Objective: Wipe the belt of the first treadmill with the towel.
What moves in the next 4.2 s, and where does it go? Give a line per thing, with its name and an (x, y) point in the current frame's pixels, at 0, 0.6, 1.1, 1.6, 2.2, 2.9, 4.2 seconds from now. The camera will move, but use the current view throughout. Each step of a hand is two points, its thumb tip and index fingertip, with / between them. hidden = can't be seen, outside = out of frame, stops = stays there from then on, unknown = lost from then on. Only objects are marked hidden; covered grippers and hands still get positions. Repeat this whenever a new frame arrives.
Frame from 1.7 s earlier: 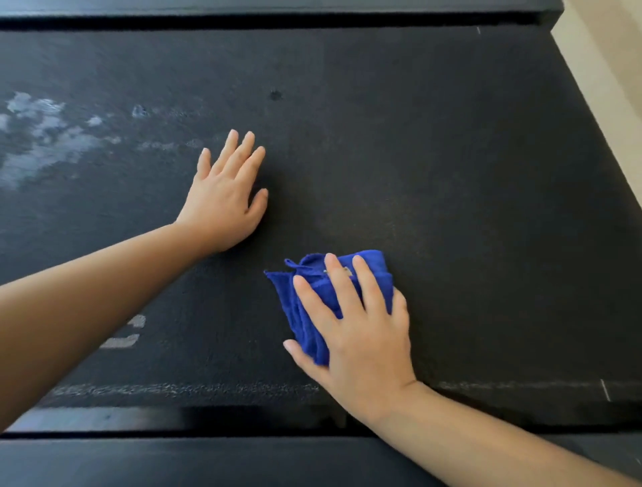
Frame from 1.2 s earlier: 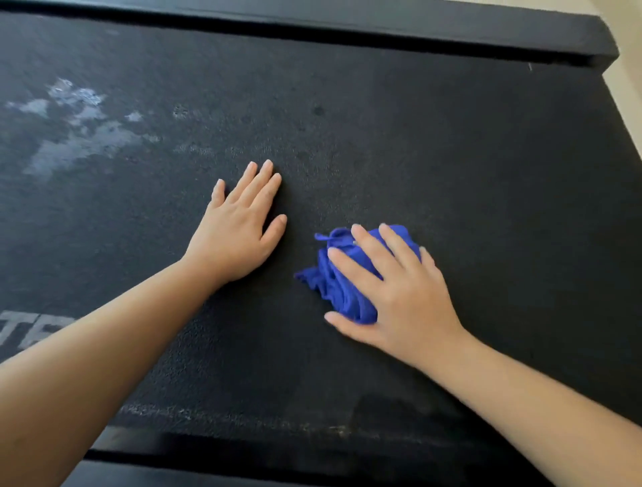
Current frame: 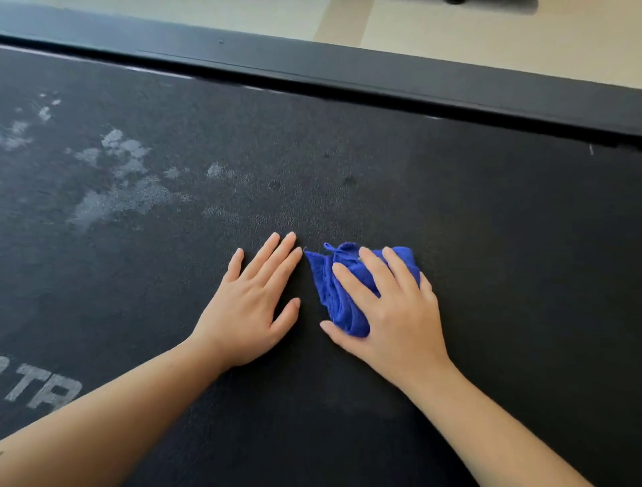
blue towel: (361, 285) (378, 216) (401, 119) (387, 216) (361, 359) (365, 334) outside
left hand: (297, 297)/(298, 245) (297, 299)/(299, 249) (297, 299)/(300, 249) (296, 298)/(299, 248) (298, 300)/(299, 246) (297, 294)/(299, 243) (181, 388)/(214, 312)
right hand: (325, 318)/(340, 268) (341, 241)/(360, 205) (362, 131)/(390, 103) (350, 241)/(371, 204) (317, 398)/(333, 334) (320, 365)/(347, 311) outside/(347, 445)

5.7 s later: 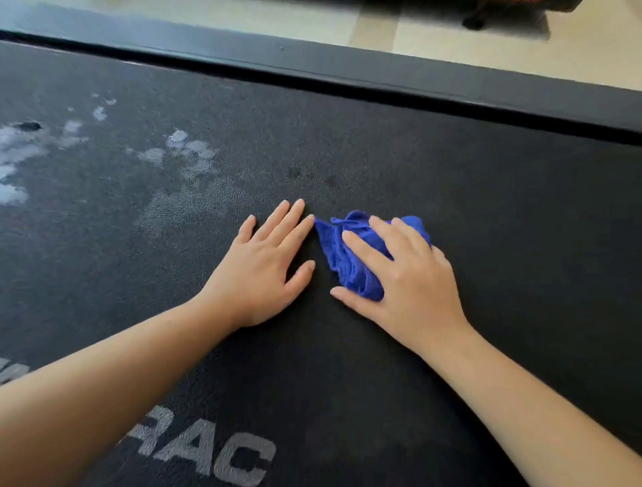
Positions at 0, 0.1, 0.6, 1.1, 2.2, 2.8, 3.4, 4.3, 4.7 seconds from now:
blue towel: (371, 251) (369, 230) (412, 153) (384, 117) (383, 476) (294, 432) (234, 435) (251, 294) (295, 128)
left hand: (314, 260)/(312, 209) (313, 260)/(313, 211) (314, 260)/(315, 212) (311, 259)/(313, 210) (267, 347)/(273, 285) (215, 382)/(247, 308) (192, 356)/(217, 289) (214, 249)/(228, 201) (211, 243)/(227, 203)
right hand: (335, 283)/(349, 235) (337, 256)/(351, 213) (369, 171)/(396, 140) (349, 129)/(371, 100) outside/(357, 426) outside/(257, 395) outside/(199, 410) (212, 339)/(218, 279) (266, 139)/(275, 105)

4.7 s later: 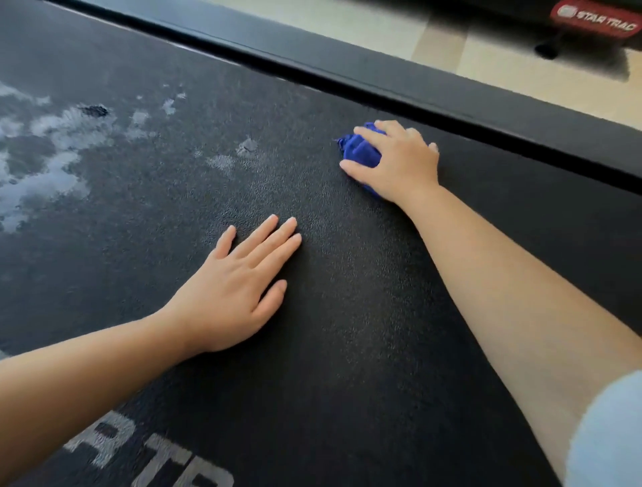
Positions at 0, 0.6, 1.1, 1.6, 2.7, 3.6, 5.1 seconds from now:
blue towel: (374, 154) (407, 157) (369, 364) (349, 346) outside outside (284, 117)
left hand: (284, 278)/(299, 230) (285, 278)/(300, 233) (284, 279)/(300, 230) (283, 279)/(298, 229) (286, 278)/(298, 230) (114, 314)/(166, 243) (170, 198)/(190, 157)
right hand: (342, 161)/(356, 125) (375, 157)/(393, 125) (314, 410)/(328, 334) (302, 375)/(334, 312) outside/(336, 467) outside/(241, 446) (239, 132)/(269, 108)

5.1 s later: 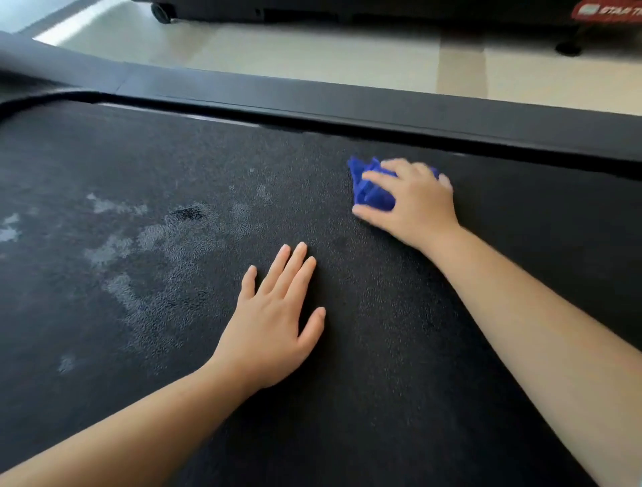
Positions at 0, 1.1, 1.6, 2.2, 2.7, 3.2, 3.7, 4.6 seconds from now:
blue towel: (389, 185) (428, 259) (447, 216) (468, 331) outside outside outside (229, 350)
left hand: (321, 305)/(312, 247) (324, 305)/(314, 250) (323, 310)/(314, 249) (318, 299)/(310, 251) (278, 470)/(280, 360) (280, 432)/(279, 360) outside/(181, 395) (168, 292)/(184, 236)
right hand: (349, 209)/(364, 176) (393, 289)/(399, 245) (413, 241)/(428, 204) (425, 343)/(445, 286) outside outside outside (189, 395)/(208, 331)

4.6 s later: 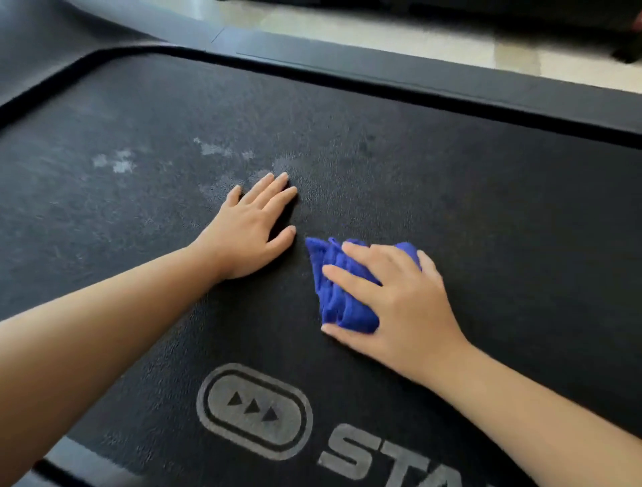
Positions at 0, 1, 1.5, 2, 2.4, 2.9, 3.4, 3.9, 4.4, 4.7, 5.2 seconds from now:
blue towel: (359, 282) (376, 166) (384, 158) (380, 209) (356, 320) (361, 303) (340, 385) (265, 384) (212, 366) (195, 338) (287, 141)
left hand: (294, 227)/(294, 182) (293, 226)/(294, 186) (293, 227)/(295, 186) (295, 227)/(293, 186) (277, 261)/(279, 219) (227, 381)/(241, 304) (232, 381)/(241, 301) (175, 296)/(184, 247) (155, 256)/(168, 216) (143, 257)/(173, 217) (152, 260)/(173, 220)
right hand: (327, 317)/(332, 266) (347, 188)/(357, 160) (350, 177)/(365, 154) (339, 226)/(360, 193) (306, 357)/(330, 303) (314, 330)/(338, 278) (282, 444)/(312, 371) (222, 438)/(242, 356) (176, 406)/(190, 341) (160, 380)/(173, 322) (257, 155)/(273, 130)

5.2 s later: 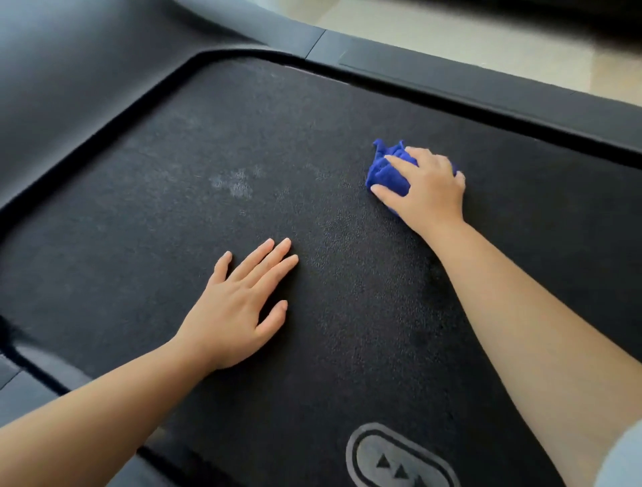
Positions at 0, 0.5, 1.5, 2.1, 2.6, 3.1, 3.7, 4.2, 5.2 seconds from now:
blue towel: (403, 174) (427, 190) (458, 202) (436, 258) (455, 138) (438, 258) (469, 255) (459, 274) (306, 411)
left hand: (284, 299)/(296, 255) (284, 299)/(297, 253) (284, 301)/(295, 256) (320, 274)/(308, 248) (358, 254)/(360, 209) (362, 256)/(362, 209) (362, 259)/(359, 211) (355, 250)/(355, 209) (199, 303)/(236, 265)
right hand: (371, 187)/(386, 158) (397, 204)/(410, 176) (428, 214)/(444, 189) (404, 273)/(415, 247) (435, 138)/(449, 111) (413, 286)/(411, 246) (443, 276)/(448, 241) (430, 284)/(452, 246) (278, 450)/(288, 387)

